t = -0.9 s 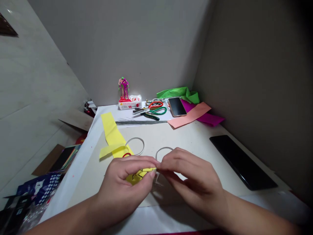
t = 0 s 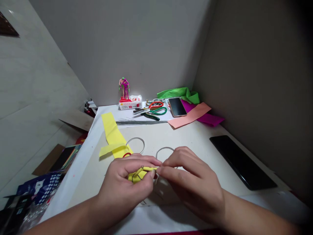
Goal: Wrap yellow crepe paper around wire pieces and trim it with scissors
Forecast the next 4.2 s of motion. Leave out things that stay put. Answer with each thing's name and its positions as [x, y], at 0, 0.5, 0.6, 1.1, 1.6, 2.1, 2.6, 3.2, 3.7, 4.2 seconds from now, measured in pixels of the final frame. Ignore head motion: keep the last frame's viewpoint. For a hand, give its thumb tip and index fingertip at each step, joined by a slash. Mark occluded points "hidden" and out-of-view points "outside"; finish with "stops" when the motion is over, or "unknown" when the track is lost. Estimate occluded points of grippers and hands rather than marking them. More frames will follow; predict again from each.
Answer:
twisted wire figure with yellow wrapping: [148, 171] [147, 171] [147, 171] [149, 170] [147, 165] [143, 172] [147, 170] [149, 174] [153, 176] [152, 171]
left hand: [152, 170]/[163, 174] [152, 171]/[163, 175] [152, 171]/[163, 174] [152, 169]/[162, 173] [149, 166]/[157, 170] [149, 163]/[155, 169] [153, 165]/[157, 174] [155, 171]/[159, 180] [158, 172]/[163, 177] [156, 169]/[163, 173]
right hand: [168, 174]/[157, 174] [165, 177]/[156, 175] [166, 176]/[157, 176] [168, 174]/[158, 175] [172, 174]/[166, 180] [171, 167]/[162, 160] [164, 168]/[161, 167] [170, 174]/[162, 173] [173, 170]/[163, 170] [163, 164]/[163, 168]

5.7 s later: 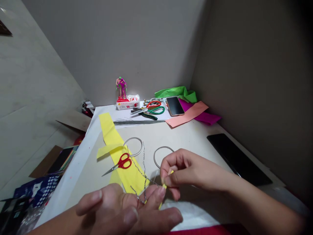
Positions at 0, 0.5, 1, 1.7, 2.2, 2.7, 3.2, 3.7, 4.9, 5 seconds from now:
twisted wire figure with yellow wrapping: [146, 183] [147, 183] [151, 185] [150, 174] [147, 169] [151, 173] [147, 171] [144, 167] [121, 152] [116, 152]
right hand: [166, 183]/[166, 185] [170, 188]/[163, 176] [163, 163]/[161, 160] [159, 169]/[159, 176] [159, 173]/[153, 172] [161, 167]/[155, 173] [158, 167]/[150, 167] [158, 162]/[155, 163] [165, 148]/[162, 149] [164, 146]/[161, 147]

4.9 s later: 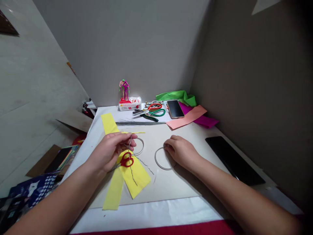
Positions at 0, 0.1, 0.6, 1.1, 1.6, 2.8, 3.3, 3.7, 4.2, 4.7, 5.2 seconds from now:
twisted wire figure with yellow wrapping: [131, 148] [126, 147] [115, 144] [92, 153] [113, 162] [131, 169] [130, 170] [130, 170] [133, 173] [142, 181] [148, 172]
small red-handled scissors: [123, 162] [123, 162] [113, 170] [119, 157] [165, 149] [153, 161] [153, 161] [154, 160] [168, 142] stops
left hand: [131, 134]/[137, 137] [124, 134]/[131, 135] [112, 132]/[122, 133] [94, 130]/[99, 139] [115, 141]/[120, 155] [130, 152]/[130, 166] [130, 151]/[122, 160] [131, 151]/[121, 161] [135, 153]/[128, 167] [142, 167]/[140, 181] [147, 166]/[139, 184]
right hand: [168, 146]/[165, 148] [167, 145]/[164, 146] [119, 170]/[118, 166] [128, 154]/[129, 155] [165, 155]/[167, 160] [161, 165]/[165, 168] [162, 165]/[166, 169] [164, 162]/[167, 169] [175, 146]/[177, 150] [151, 166]/[146, 167] [154, 160]/[152, 158]

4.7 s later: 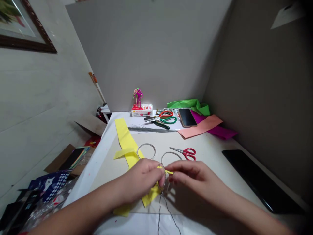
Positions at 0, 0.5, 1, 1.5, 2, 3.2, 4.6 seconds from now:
twisted wire figure with yellow wrapping: [163, 187] [166, 178] [172, 185] [147, 165] [127, 140] [160, 152] [199, 156]
narrow yellow crepe paper strip: [123, 153] [123, 153] [105, 171] hidden hidden hidden hidden
left hand: [162, 172]/[161, 187] [166, 172]/[159, 190] [166, 180]/[169, 192] [144, 163]/[143, 174] [131, 135]/[135, 136] [143, 154]/[146, 154] [120, 142]/[119, 139]
right hand: [171, 173]/[165, 174] [174, 168]/[171, 165] [178, 171]/[176, 177] [175, 158]/[170, 151] [168, 157]/[165, 161] [160, 160]/[164, 166] [151, 161]/[152, 161]

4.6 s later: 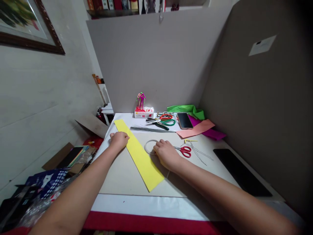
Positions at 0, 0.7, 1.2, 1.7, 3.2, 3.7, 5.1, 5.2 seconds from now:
wide folded yellow crepe paper: [137, 155] [137, 145] [141, 157] [138, 158] [135, 155] [135, 151] [146, 156] [147, 154]
coiled silver wire ring: [152, 147] [160, 142] stops
left hand: [129, 137]/[127, 134] [130, 133]/[129, 132] [131, 132]/[131, 133] [128, 133]/[128, 133] [124, 132]/[124, 132] [125, 130]/[124, 128] [136, 141]/[131, 143] [136, 141]/[131, 141]
right hand: [157, 151]/[157, 152] [160, 163]/[156, 160] [150, 196]/[149, 193] [150, 196]/[148, 197] [149, 180]/[154, 179] [154, 175]/[157, 174] [170, 157]/[164, 157] [169, 154]/[163, 152]

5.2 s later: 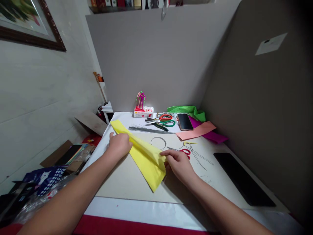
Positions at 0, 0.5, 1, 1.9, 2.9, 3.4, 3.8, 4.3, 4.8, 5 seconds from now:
wide folded yellow crepe paper: [142, 157] [140, 162] [142, 164] [146, 167] stops
left hand: [132, 142]/[127, 142] [142, 146]/[140, 139] [143, 150]/[141, 141] [144, 142]/[138, 147] unknown
right hand: [166, 158]/[160, 156] [165, 188]/[159, 180] outside/[149, 201] [242, 176]/[243, 164] unknown

